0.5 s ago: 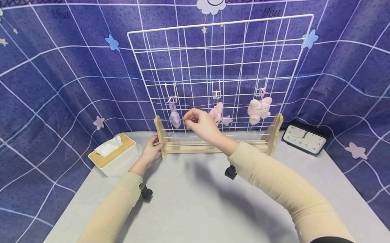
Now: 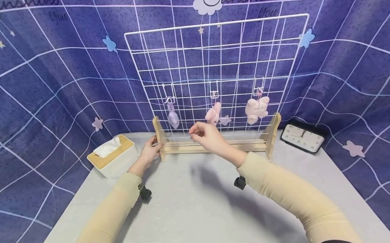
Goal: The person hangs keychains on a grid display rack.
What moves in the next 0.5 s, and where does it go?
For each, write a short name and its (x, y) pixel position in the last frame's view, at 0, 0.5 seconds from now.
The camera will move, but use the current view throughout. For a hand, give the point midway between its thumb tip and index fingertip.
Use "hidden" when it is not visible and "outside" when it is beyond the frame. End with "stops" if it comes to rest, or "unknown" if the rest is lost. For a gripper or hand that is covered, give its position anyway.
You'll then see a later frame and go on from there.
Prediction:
right hand: (187, 135) (200, 147)

